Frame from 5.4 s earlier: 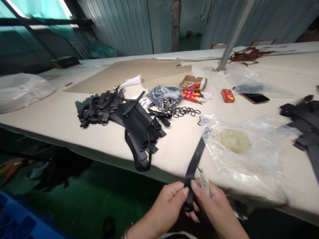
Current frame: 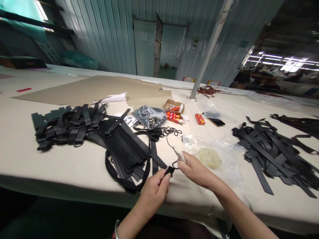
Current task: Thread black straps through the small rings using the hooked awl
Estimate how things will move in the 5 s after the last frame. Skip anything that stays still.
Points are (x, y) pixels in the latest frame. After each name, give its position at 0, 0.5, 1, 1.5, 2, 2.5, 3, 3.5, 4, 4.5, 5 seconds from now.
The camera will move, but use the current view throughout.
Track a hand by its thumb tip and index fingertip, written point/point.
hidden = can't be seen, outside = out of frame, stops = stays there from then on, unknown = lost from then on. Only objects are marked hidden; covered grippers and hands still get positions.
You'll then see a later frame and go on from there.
white-handled hooked awl: (180, 156) (182, 169) (188, 171) (178, 177) (187, 172) (219, 206) outside outside (194, 217) (187, 221) outside
black webbing strap: (159, 170) (159, 175) (164, 170) (160, 167) (158, 168) (172, 204) (170, 203) (171, 209) (171, 204) (169, 195) (170, 190)
small black ring: (175, 165) hidden hidden hidden (176, 175) (200, 193) outside outside outside hidden hidden
left hand: (169, 174)/(171, 182) (180, 183)/(184, 189) (181, 177)/(182, 187) (175, 178)/(174, 189) (171, 181)/(173, 182) (171, 203)/(177, 228) (183, 205)/(191, 204) (190, 234)/(193, 223) outside (184, 232)/(191, 237) (181, 231)/(184, 225)
right hand: (180, 162)/(181, 165) (181, 174)/(185, 179) (186, 174)/(187, 180) (186, 180)/(178, 179) (181, 174)/(179, 175) (206, 200)/(202, 190) outside outside (187, 224)/(188, 234) (182, 226)/(184, 235) outside/(182, 238)

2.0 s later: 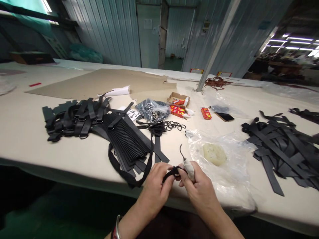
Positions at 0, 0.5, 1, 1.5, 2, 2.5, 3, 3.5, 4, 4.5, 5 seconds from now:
white-handled hooked awl: (188, 169) (220, 205) outside outside (193, 213) (186, 215) outside outside (191, 216) (190, 209) (185, 208)
black webbing strap: (159, 163) (170, 199) (169, 198) (170, 203) (171, 198) (169, 189) (170, 185) (170, 186) (173, 185) (172, 189) (169, 190)
small black ring: (176, 171) (201, 190) (195, 237) outside outside hidden hidden hidden hidden hidden outside
left hand: (171, 176)/(173, 177) (170, 198)/(175, 222) (182, 201)/(191, 201) (188, 230)/(192, 218) (184, 234)/(193, 238) (182, 226)/(189, 232) (180, 225)/(183, 219) (181, 225)/(183, 222) (183, 220)/(181, 204) (181, 224)/(182, 211) (175, 223)/(185, 229)
right hand: (181, 170)/(180, 171) (207, 198)/(203, 188) outside outside (186, 219)/(186, 229) (181, 220)/(183, 229) (188, 238)/(180, 233) outside (183, 217)/(186, 229) (179, 215)/(180, 224) (173, 215)/(176, 224)

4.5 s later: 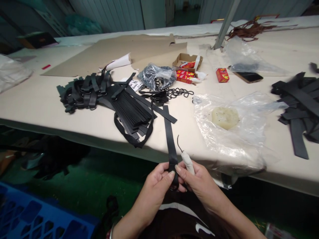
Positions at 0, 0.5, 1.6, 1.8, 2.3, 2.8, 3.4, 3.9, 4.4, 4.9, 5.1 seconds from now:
white-handled hooked awl: (187, 162) (183, 161) (191, 135) (190, 140) (222, 146) (287, 120) (296, 120) (284, 142) (257, 144) (241, 141) (228, 142)
black webbing strap: (171, 146) (168, 147) (171, 131) (172, 132) (181, 130) (186, 129) (182, 127) (192, 135) (191, 136) (185, 136) (181, 138)
small black ring: hidden (168, 189) (169, 164) (169, 164) (183, 158) hidden hidden hidden hidden hidden hidden
left hand: (177, 171)/(180, 164) (172, 170)/(181, 175) (175, 146)/(179, 154) (177, 147)/(181, 154) (185, 151)/(190, 151) (186, 149)/(199, 140) (182, 145)/(192, 138) (185, 157)/(206, 147) (187, 157)/(201, 148) (189, 156)/(198, 156) (185, 157)/(194, 159)
right hand: (176, 165)/(178, 173) (170, 164)/(174, 172) (177, 137)/(180, 145) (181, 141)/(182, 146) (217, 146)/(211, 147) (274, 112)/(260, 116) (282, 110)/(267, 118) (291, 128)/(250, 137) (258, 130)/(230, 140) (230, 132)/(216, 141) (219, 134)/(209, 145)

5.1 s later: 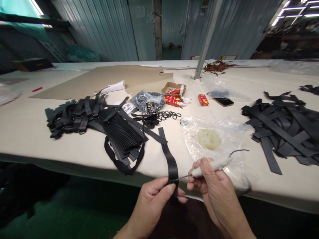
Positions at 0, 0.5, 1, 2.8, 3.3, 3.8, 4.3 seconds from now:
white-handled hooked awl: (210, 167) (198, 167) (200, 156) (172, 129) (166, 138) (173, 124) (170, 114)
black webbing strap: (171, 163) (166, 158) (164, 159) hidden (101, 101) stops
black webbing strap: (148, 131) (148, 131) (148, 131) (148, 131) (146, 128) (148, 126) (145, 123)
left hand: (175, 183)/(184, 185) (166, 176)/(172, 185) (163, 177)/(169, 185) unknown
right hand: (202, 160)/(196, 169) (191, 160)/(185, 167) (186, 153)/(185, 164) (166, 134)/(168, 138) (168, 141)/(167, 139) (171, 128)/(170, 131) (172, 117)/(174, 115)

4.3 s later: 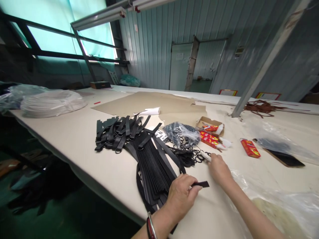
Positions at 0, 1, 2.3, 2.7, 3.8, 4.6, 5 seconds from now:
white-handled hooked awl: (206, 157) (209, 160) (201, 194) (227, 196) (234, 224) outside outside
black webbing strap: (178, 163) (174, 161) (181, 167) (184, 170) (185, 171) (194, 207) (193, 213)
small black ring: hidden (198, 175) hidden (209, 194) (217, 222) outside outside
left hand: (198, 187)/(199, 186) (196, 184)/(197, 188) (201, 193)/(200, 204) (204, 195)/(203, 204) (211, 219)/(208, 212) outside outside
right hand: (209, 162)/(210, 159) (206, 166)/(208, 165) (211, 206)/(200, 187) (216, 192)/(210, 198) (225, 220)/(223, 227) outside outside

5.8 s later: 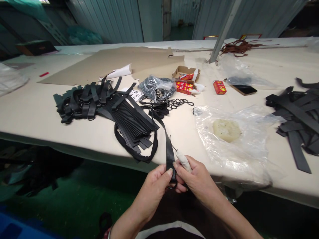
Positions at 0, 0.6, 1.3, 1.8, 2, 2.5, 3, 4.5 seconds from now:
white-handled hooked awl: (183, 160) (183, 163) (183, 166) (294, 133) (279, 130) (268, 133) (293, 156) (263, 149)
black webbing strap: (168, 145) (172, 145) (179, 142) (178, 134) (178, 133) (180, 131) (191, 143) (177, 144)
left hand: (176, 168)/(184, 175) (176, 170)/(183, 171) (181, 166)/(180, 165) (185, 155)/(186, 148) (184, 154)/(185, 147) (182, 150)/(190, 142) (185, 167)/(207, 154) (181, 168)/(185, 172)
right hand: (173, 162)/(178, 168) (176, 164)/(181, 172) (189, 173)/(184, 166) (284, 125)/(271, 127) (268, 124)/(258, 128) (258, 125)/(252, 130) (298, 140)/(258, 149) (243, 139)/(230, 153)

